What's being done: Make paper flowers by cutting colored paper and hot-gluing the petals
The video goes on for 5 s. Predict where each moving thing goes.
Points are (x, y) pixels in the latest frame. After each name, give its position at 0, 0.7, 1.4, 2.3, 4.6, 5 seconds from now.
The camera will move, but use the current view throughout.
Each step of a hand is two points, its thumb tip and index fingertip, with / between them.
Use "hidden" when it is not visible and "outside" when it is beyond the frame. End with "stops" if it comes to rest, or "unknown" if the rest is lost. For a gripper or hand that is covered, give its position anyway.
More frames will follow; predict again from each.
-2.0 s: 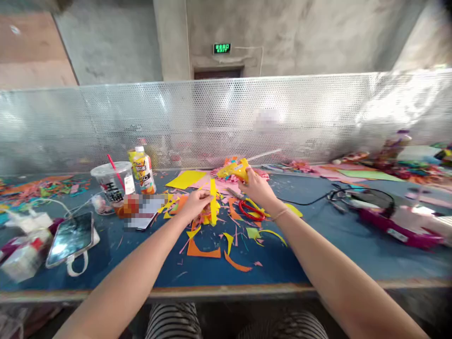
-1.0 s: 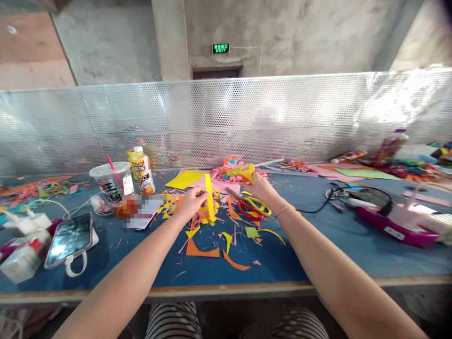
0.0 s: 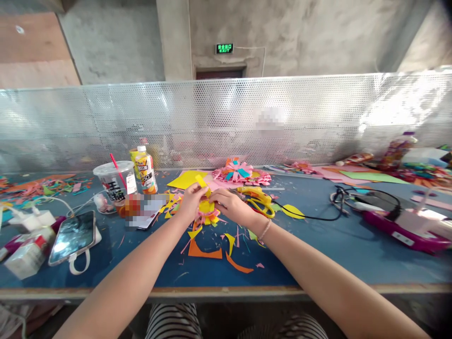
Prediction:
yellow paper strip: (205, 188) (212, 189) (215, 191) (217, 192) (211, 183) (211, 183)
left hand: (209, 188)/(205, 191) (214, 190)/(217, 187) (213, 194)/(218, 193) (217, 202)/(223, 193) (209, 189)/(208, 193) (210, 190)/(208, 194)
right hand: (214, 203)/(207, 205) (215, 194)/(214, 198) (216, 192)/(219, 200) (219, 191)/(221, 190) unknown

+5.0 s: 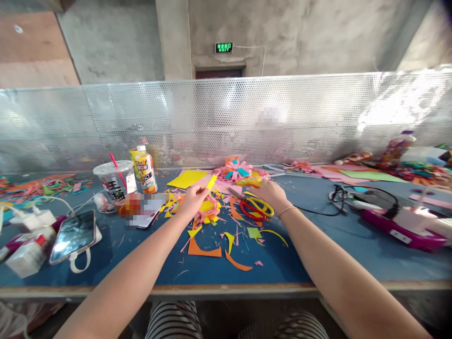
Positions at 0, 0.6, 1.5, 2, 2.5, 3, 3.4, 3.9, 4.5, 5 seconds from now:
yellow hot glue gun: hidden (240, 169) (239, 169) (262, 170) (264, 177) (269, 192) stops
yellow paper strip: (211, 183) (212, 185) (212, 183) (209, 180) (212, 181) (219, 183) (227, 184) (223, 194) (219, 189) (222, 184)
pink and yellow paper flower: (206, 206) (206, 206) (206, 206) (206, 206) (206, 206) (206, 206) (207, 206) (211, 210) (206, 201) (208, 195)
left hand: (210, 189)/(208, 193) (211, 190)/(211, 193) (211, 188)/(210, 190) (208, 186)/(207, 187) (209, 187)/(208, 187) (218, 193)/(212, 192) (212, 205)/(204, 196) (210, 202)/(209, 194) (204, 191)/(201, 186) (203, 185)/(197, 180)

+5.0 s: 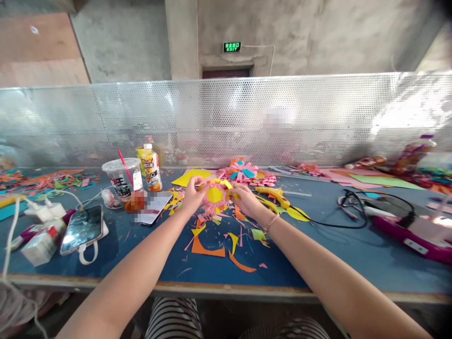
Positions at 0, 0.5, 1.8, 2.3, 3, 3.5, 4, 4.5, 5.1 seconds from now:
yellow paper strip: (227, 185) (238, 179) (239, 179) (244, 177) (249, 175) (240, 176) (241, 176) (227, 176) (223, 192)
pink and yellow paper flower: (215, 195) (222, 188) (220, 187) (217, 186) (222, 192) (223, 191) (220, 194) (217, 182) (220, 193)
left hand: (208, 184)/(202, 179) (217, 193)/(210, 184) (212, 192)/(210, 183) (208, 191)/(213, 192) (208, 193)/(213, 193) (210, 195)/(217, 191) (215, 192)/(212, 180) (214, 194)/(216, 195) (218, 194)/(221, 191)
right hand: (230, 191)/(229, 190) (239, 186)/(238, 183) (240, 185)/(238, 187) (243, 181)/(236, 174) (243, 178)/(240, 174) (240, 181)/(234, 173) (242, 179)/(237, 173) (236, 186)/(225, 180) (228, 193)/(221, 189)

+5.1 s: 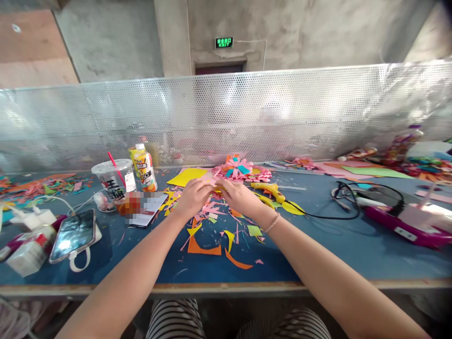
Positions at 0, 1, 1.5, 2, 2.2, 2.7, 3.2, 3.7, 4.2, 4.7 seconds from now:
pink and yellow paper flower: (214, 191) (217, 202) (217, 203) (219, 199) (216, 194) (213, 187) (221, 190) (222, 191) (224, 194) (225, 194)
left hand: (212, 192)/(215, 189) (215, 194)/(221, 184) (216, 195)/(222, 184) (216, 192)/(215, 187) (213, 189)/(211, 188) (206, 183)/(201, 184) (209, 183)/(207, 181) (210, 189)/(209, 188) (210, 191)/(209, 187) (215, 195)/(214, 187)
right hand: (222, 190)/(215, 187) (227, 183)/(221, 190) (224, 186)/(225, 192) (224, 180)/(221, 184) (228, 178)/(221, 173) (219, 191)/(220, 172) (225, 181)/(224, 174) (225, 183)/(224, 175) (225, 185)/(223, 179) (227, 184)/(224, 178)

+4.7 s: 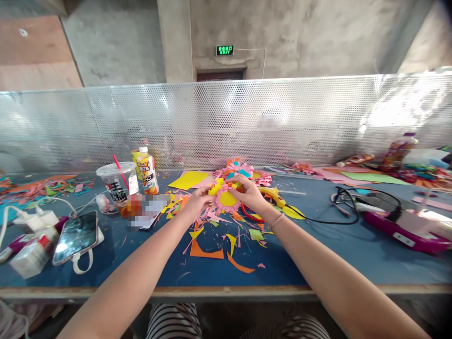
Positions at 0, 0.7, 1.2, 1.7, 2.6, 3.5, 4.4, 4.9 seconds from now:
pink and yellow paper flower: (227, 198) (227, 196) (220, 191) (219, 186) (218, 197) (217, 193) (214, 184) (218, 190)
left hand: (217, 198)/(216, 191) (214, 195)/(213, 189) (211, 196)/(216, 191) (210, 197)/(216, 197) (214, 202)/(213, 201) (211, 198)/(213, 198) (209, 189)/(205, 180) (206, 186)/(203, 184)
right hand: (230, 188)/(226, 182) (230, 187)/(228, 182) (231, 197)/(226, 188) (234, 198)/(222, 191) (226, 201)/(218, 197) (229, 201)/(215, 186) (229, 189)/(231, 172) (227, 189)/(226, 185)

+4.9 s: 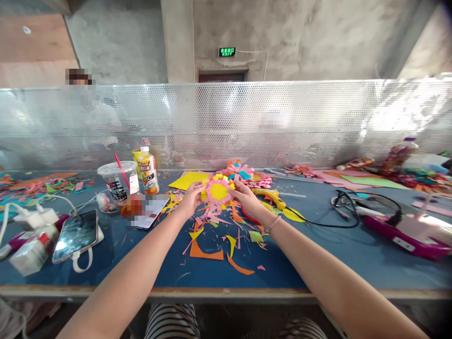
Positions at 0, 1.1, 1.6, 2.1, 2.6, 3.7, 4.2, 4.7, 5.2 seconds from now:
yellow hot glue gun: (270, 195) (270, 195) (270, 195) (270, 195) (270, 195) (268, 194) (298, 193) (302, 195) (302, 195)
pink and yellow paper flower: (218, 191) (216, 191) (213, 190) (214, 207) (209, 212) stops
left hand: (207, 187)/(203, 184) (212, 194)/(206, 181) (206, 190)/(202, 178) (212, 199)/(212, 195) (205, 195)/(204, 201) (193, 201)/(194, 202) (194, 203)/(195, 202) (194, 203)/(196, 201) (194, 200)/(197, 198)
right hand: (228, 190)/(227, 187) (223, 197)/(223, 190) (234, 183)/(235, 184) (235, 185)/(234, 184) (232, 188)/(237, 194) (274, 203)/(278, 202) (304, 193)/(316, 191) unknown

